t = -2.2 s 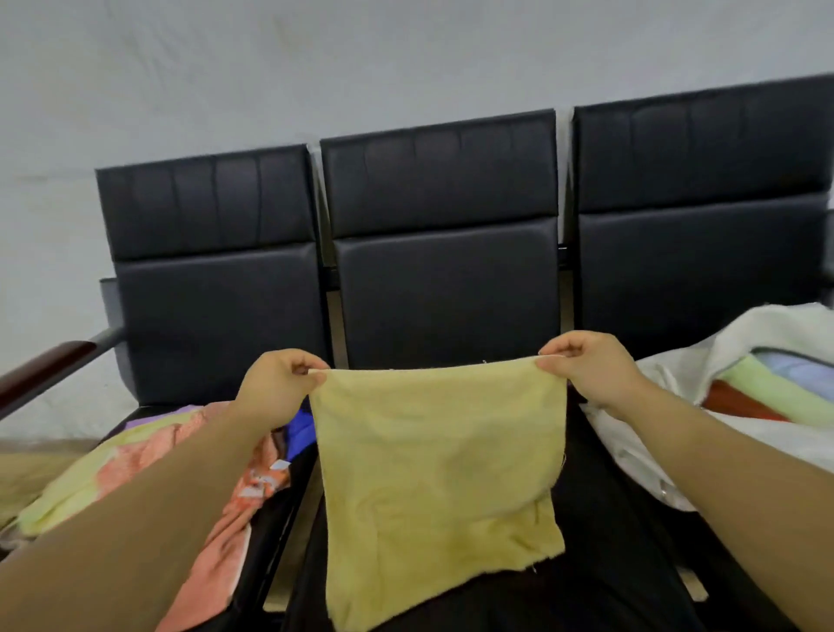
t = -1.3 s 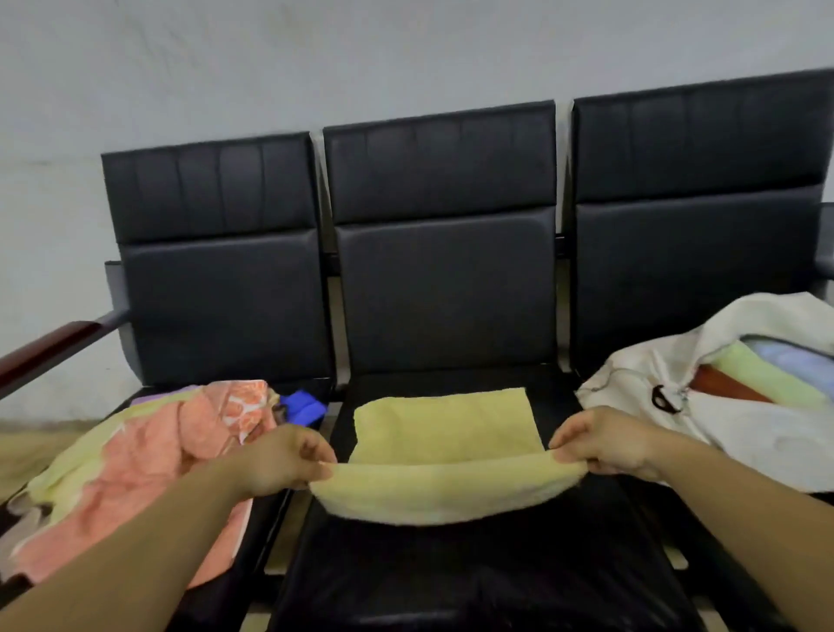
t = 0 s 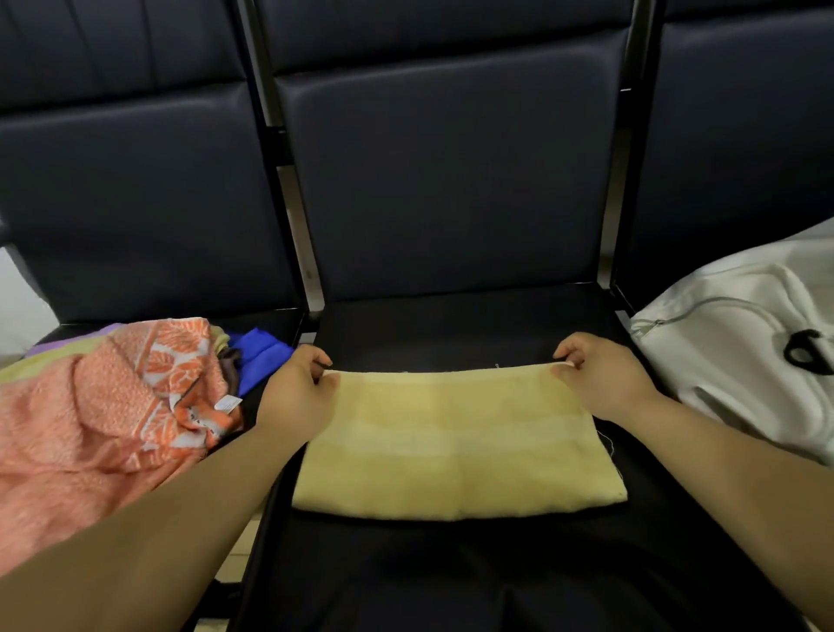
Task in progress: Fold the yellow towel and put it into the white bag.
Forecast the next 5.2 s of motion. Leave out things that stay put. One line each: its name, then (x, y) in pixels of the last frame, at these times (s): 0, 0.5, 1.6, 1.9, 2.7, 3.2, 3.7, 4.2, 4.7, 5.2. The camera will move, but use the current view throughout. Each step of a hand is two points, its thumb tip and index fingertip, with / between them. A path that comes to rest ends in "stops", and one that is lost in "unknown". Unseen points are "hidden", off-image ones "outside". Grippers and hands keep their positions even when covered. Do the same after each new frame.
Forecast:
yellow towel: (456, 443) (466, 441) (474, 470) (486, 514) (467, 454) (459, 448) (485, 510) (473, 487) (471, 487) (488, 507)
left hand: (326, 377)/(325, 364) (451, 465)/(439, 429) (461, 603)/(483, 575) (407, 560)/(428, 532) (372, 371)/(373, 360) (435, 531)/(444, 470) (422, 516)/(435, 476) (407, 463)/(415, 441) (418, 459)/(415, 435) (432, 505)/(443, 474)
right hand: (557, 368)/(555, 359) (549, 425)/(537, 399) (584, 612)/(556, 551) (575, 578)/(548, 528) (509, 350)/(506, 349) (509, 521)/(489, 489) (537, 518)/(519, 493) (523, 475)/(512, 448) (511, 477)/(481, 454) (495, 507)/(470, 487)

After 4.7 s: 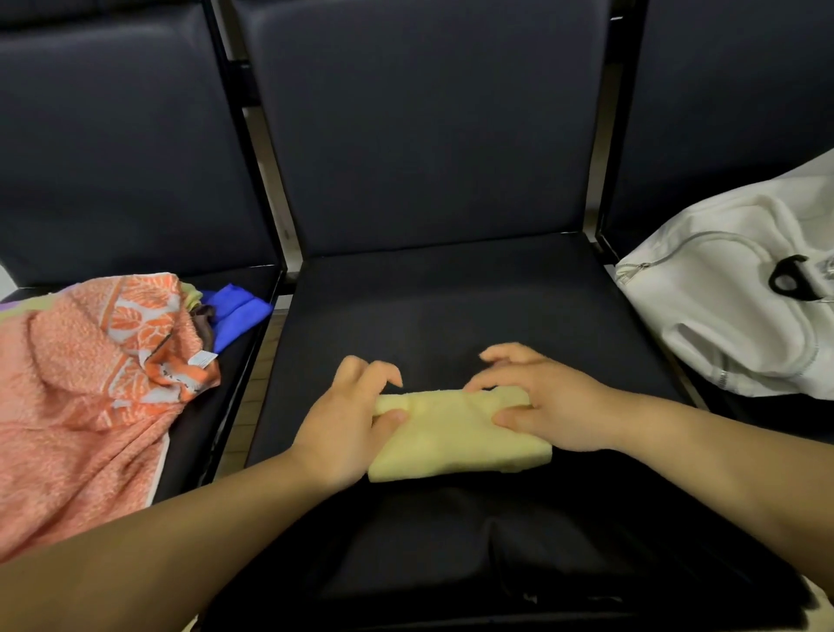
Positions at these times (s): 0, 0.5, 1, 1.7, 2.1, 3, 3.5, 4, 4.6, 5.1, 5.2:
yellow towel: (456, 434) (473, 452) (490, 471) outside outside (783, 212) (755, 240) (706, 226) (724, 256) (806, 236) (806, 236)
white duffel bag: (749, 287) (749, 287) (749, 287) (749, 287) (724, 308) (797, 300) (791, 298) (795, 299) (789, 304) (789, 273) (789, 273)
left hand: (402, 407)/(399, 383) (417, 450)/(428, 421) (424, 452)/(441, 415) outside outside outside outside outside (830, 156)/outside outside (804, 193)/(791, 122)
right hand: (496, 420)/(465, 398) (480, 448)/(455, 431) (493, 476)/(462, 442) outside outside (798, 203)/(779, 185) (760, 211)/(725, 189) (725, 218)/(699, 205) (754, 270)/(710, 232) outside outside

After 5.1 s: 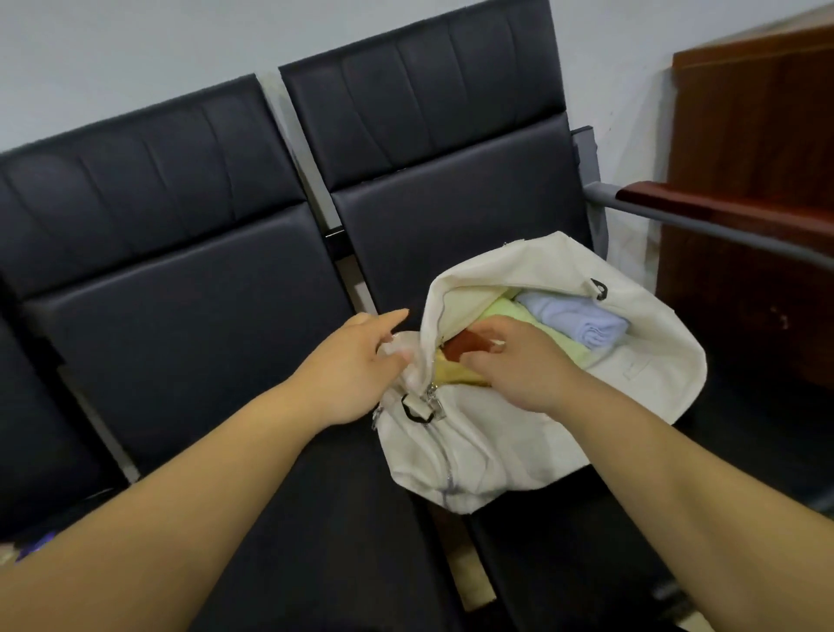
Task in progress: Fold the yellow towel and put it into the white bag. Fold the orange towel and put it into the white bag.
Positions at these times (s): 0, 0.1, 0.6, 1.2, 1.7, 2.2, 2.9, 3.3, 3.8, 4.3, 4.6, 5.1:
left hand: (408, 344)/(408, 302) (366, 382)/(361, 331) outside outside outside outside outside/(292, 585) outside outside outside outside outside/(174, 598)
right hand: (464, 357)/(462, 331) (443, 364)/(446, 324) (89, 584)/(112, 507) outside outside (141, 503)/(130, 493) (337, 553)/(291, 531) (319, 623)/(292, 594) (286, 625)/(289, 602) outside outside (306, 625)/(277, 600)

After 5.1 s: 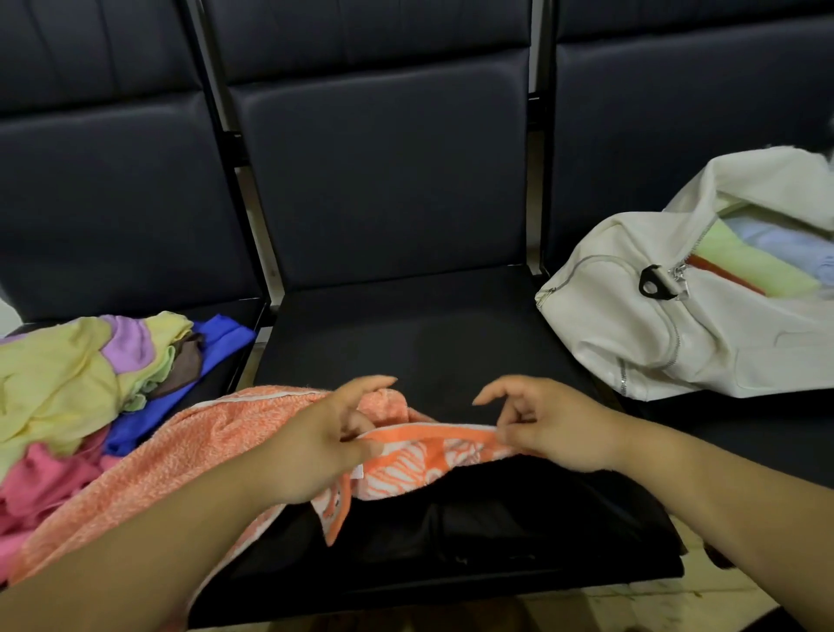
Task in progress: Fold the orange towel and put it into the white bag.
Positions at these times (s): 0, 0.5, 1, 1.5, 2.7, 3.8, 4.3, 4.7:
orange leaf-patterned towel: (267, 450) (310, 484) (317, 475) (327, 451) (467, 362) (300, 233) (341, 190) (325, 33)
left hand: (380, 444)/(395, 376) (377, 386)/(397, 349) (323, 366)/(363, 373) (360, 404)/(377, 401) unknown
right hand: (500, 436)/(478, 408) (479, 445)/(448, 448) (427, 436)/(422, 429) (426, 370)/(426, 361) unknown

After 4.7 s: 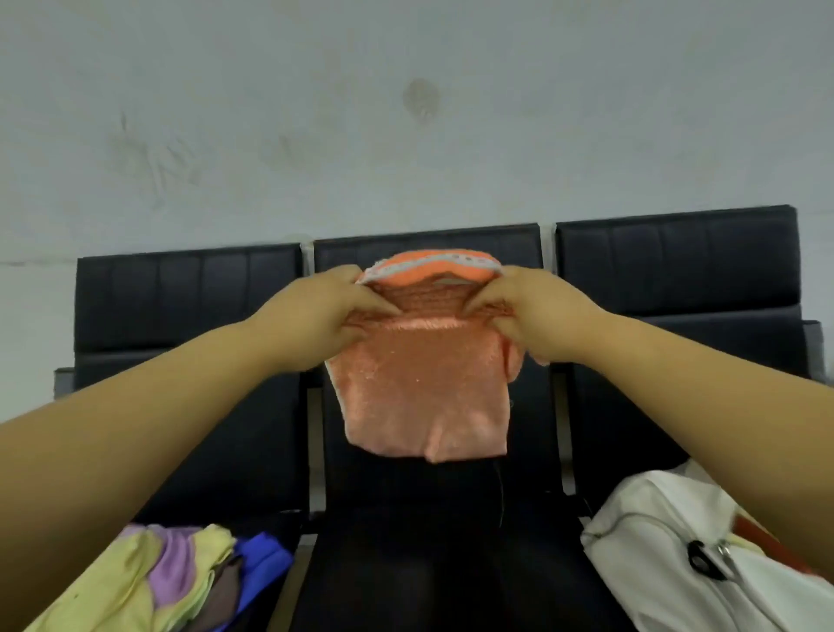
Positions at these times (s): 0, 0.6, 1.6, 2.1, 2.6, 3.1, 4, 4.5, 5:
orange leaf-patterned towel: (424, 365) outside outside outside outside outside (438, 580) outside outside
left hand: (363, 338)/(399, 312) outside/(414, 580) outside (318, 584)/(326, 589) (332, 585)/(336, 588) (335, 594)/(342, 584) (303, 610)/(309, 610) outside (336, 572)/(321, 556)
right hand: (494, 321)/(460, 317) outside/(528, 623) outside/(525, 624) (503, 558)/(504, 553) (518, 567)/(513, 556) (520, 575)/(513, 568) (569, 594)/(567, 573) outside (514, 568)/(507, 544)

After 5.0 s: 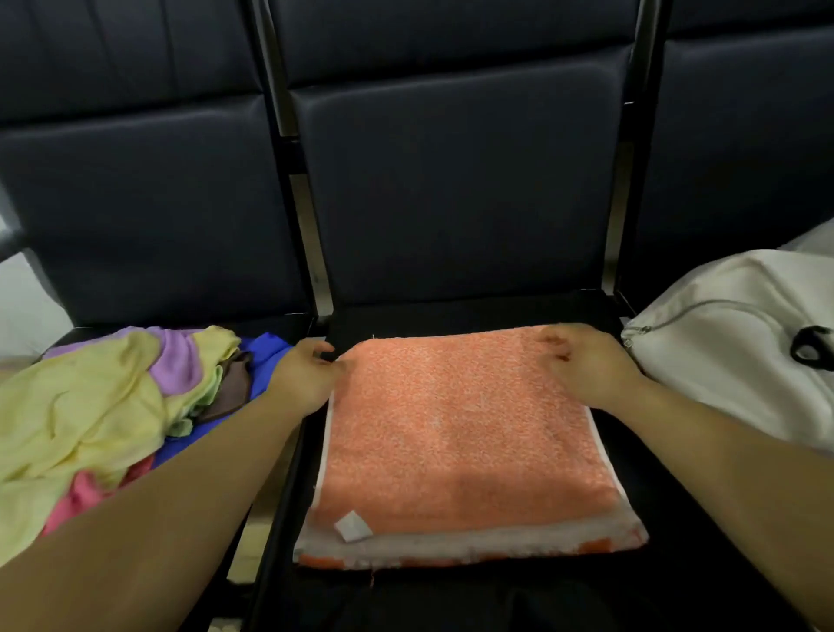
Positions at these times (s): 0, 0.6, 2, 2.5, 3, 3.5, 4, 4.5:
orange leaf-patterned towel: (463, 446) (461, 441) (463, 449) (461, 444) (460, 390) (463, 388) (473, 414) (476, 466)
left hand: (348, 363)/(330, 350) (341, 349)/(343, 328) (335, 548)/(361, 509) (328, 472)/(338, 434) (336, 337)/(339, 324) (424, 373)/(420, 343) (475, 495)/(470, 439) (450, 567)/(470, 560)
right hand: (542, 358)/(535, 337) (531, 363)/(532, 329) (593, 537)/(565, 496) (582, 463)/(570, 427) (572, 328)/(574, 312) (548, 355)/(534, 332) (557, 513)/(537, 491) (566, 585)/(544, 540)

